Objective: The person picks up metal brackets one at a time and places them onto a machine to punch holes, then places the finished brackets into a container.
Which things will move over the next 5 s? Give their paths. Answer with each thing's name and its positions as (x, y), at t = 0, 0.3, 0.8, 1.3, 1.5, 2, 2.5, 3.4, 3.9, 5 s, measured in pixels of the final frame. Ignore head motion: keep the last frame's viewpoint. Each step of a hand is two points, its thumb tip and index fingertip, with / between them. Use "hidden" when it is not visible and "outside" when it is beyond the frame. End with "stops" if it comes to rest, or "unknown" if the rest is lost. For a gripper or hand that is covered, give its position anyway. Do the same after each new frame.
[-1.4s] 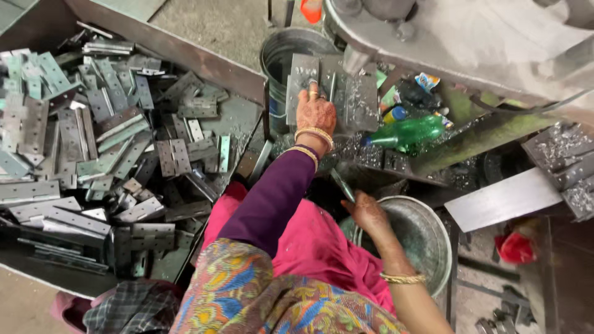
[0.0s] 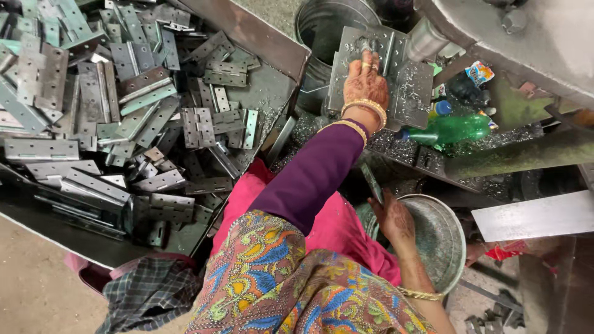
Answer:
metal crank handle: (371, 183) (382, 174) (376, 181) (367, 178) (374, 180) (386, 166) (383, 165) (367, 179) (377, 165) (379, 165)
steel hinge bracket: (387, 54) (388, 53) (414, 45) (414, 45) (414, 45) (414, 45) (414, 45) hidden hidden hidden
steel hinge bracket: (198, 127) (198, 127) (211, 116) (401, 79) (415, 99) (410, 89) (409, 73) (418, 46) (413, 125) (406, 81)
left hand: (379, 88)/(372, 79) (381, 87)/(375, 73) (239, 118)/(232, 105) (367, 69)/(365, 65) (384, 116)/(378, 107) (385, 111)/(376, 103) (386, 94)/(380, 85) (389, 79)/(382, 68) (369, 122)/(377, 110) (381, 97)/(376, 84)
right hand: (375, 200)/(387, 193) (379, 192)/(388, 190) (377, 201)/(386, 198) (364, 193)/(375, 190) (373, 193)/(384, 192) (383, 180)/(397, 176) (377, 186)/(393, 187) (365, 192)/(378, 191) (368, 182)/(383, 177) (374, 184)/(386, 180)

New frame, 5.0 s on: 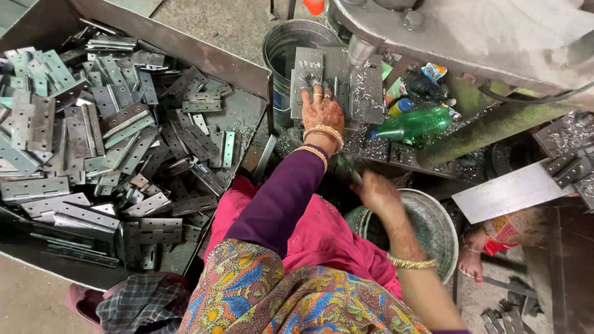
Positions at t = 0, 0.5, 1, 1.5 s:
metal crank handle: (351, 172) (344, 182) (348, 188) (347, 179)
steel hinge bracket: (335, 93) (334, 90) (340, 87) (335, 80)

